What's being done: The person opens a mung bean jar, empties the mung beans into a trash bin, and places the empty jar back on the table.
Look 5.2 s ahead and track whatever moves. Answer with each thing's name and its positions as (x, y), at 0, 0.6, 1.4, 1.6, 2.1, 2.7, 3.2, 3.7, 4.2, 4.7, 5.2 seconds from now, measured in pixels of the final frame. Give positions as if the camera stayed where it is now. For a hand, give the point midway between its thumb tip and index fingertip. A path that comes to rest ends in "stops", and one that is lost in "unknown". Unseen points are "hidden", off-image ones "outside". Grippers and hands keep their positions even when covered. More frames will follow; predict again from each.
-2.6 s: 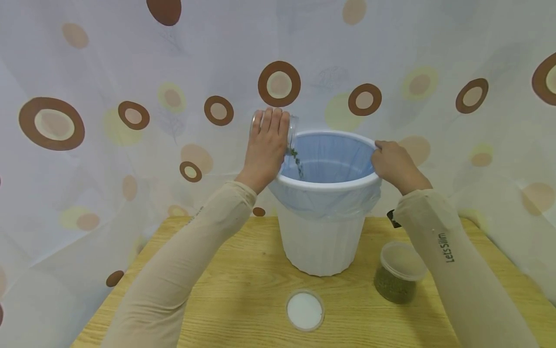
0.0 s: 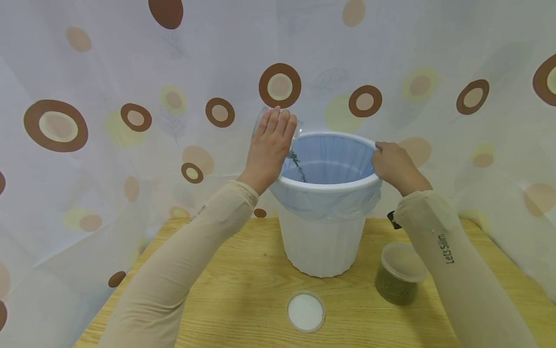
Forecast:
small clear plastic jar: (277, 131) (278, 131) (279, 132) (279, 131) (280, 133) (283, 134) (287, 136) (290, 138) (292, 138) (290, 133) (289, 127)
left hand: (290, 133) (291, 133) (293, 134) (294, 133) (296, 133) (300, 134) (305, 138) stops

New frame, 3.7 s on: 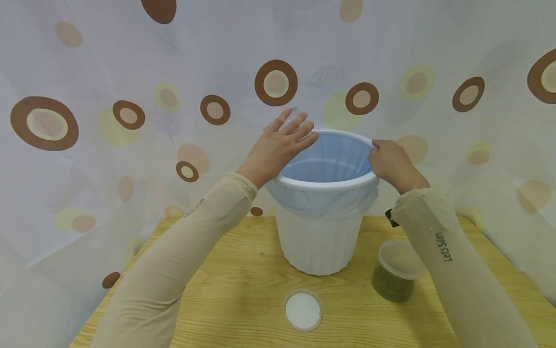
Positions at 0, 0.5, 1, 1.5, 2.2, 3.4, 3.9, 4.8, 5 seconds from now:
small clear plastic jar: (287, 136) (288, 136) (287, 131) (285, 125) (283, 134) (261, 124) (250, 130) (230, 166) (228, 175)

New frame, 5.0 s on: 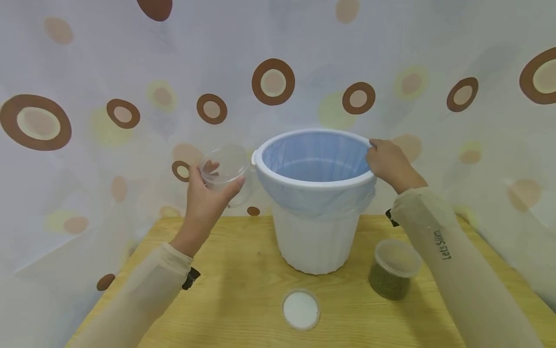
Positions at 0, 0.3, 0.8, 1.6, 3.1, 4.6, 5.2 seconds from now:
small clear plastic jar: (226, 175) (228, 190) (237, 209) (248, 235) (258, 263) stops
left hand: (236, 171) (238, 186) (246, 205) (255, 229) (263, 260) (262, 252) (292, 263)

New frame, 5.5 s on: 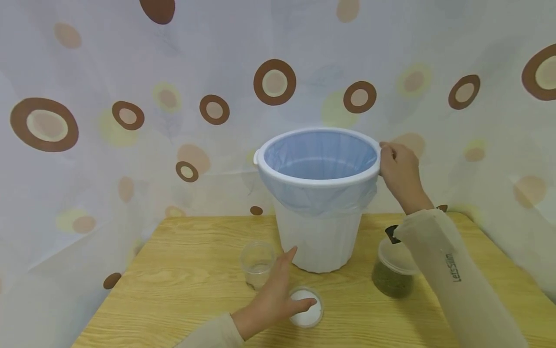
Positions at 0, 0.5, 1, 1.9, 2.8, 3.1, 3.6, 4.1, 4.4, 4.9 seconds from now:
larger clear jar of mung beans: (396, 269) (396, 269) (396, 269) (398, 269) (397, 269) (396, 268) (391, 267) (382, 269) (376, 270) (365, 270)
translucent plastic screw lid: (400, 254) (400, 254) (400, 254) (400, 254) (400, 254) (400, 254) (395, 254) (387, 258) (381, 259) (370, 254)
left hand: (311, 268) (338, 274) (359, 275) (391, 263) (399, 266) (399, 266) (392, 266) (388, 270) (380, 270) (373, 269)
right hand: (387, 144) (398, 163) (394, 184) (390, 195) (388, 199) (387, 200) (381, 204) (376, 212) (375, 216) (368, 214)

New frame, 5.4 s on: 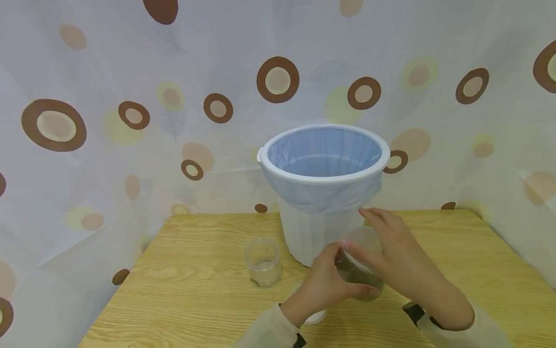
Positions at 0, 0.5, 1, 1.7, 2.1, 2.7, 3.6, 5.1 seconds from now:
larger clear jar of mung beans: (360, 266) (351, 258) (345, 251) (339, 255) (340, 256) (337, 251) (337, 252) (339, 256)
translucent plastic screw lid: (367, 249) (357, 243) (350, 238) (342, 240) (344, 243) (341, 239) (343, 241) (343, 244)
left hand: (370, 263) (362, 257) (351, 251) (348, 253) (348, 255) (341, 251) (341, 252) (344, 257)
right hand: (355, 225) (348, 231) (343, 227) (334, 231) (334, 235) (338, 226) (338, 230) (337, 236)

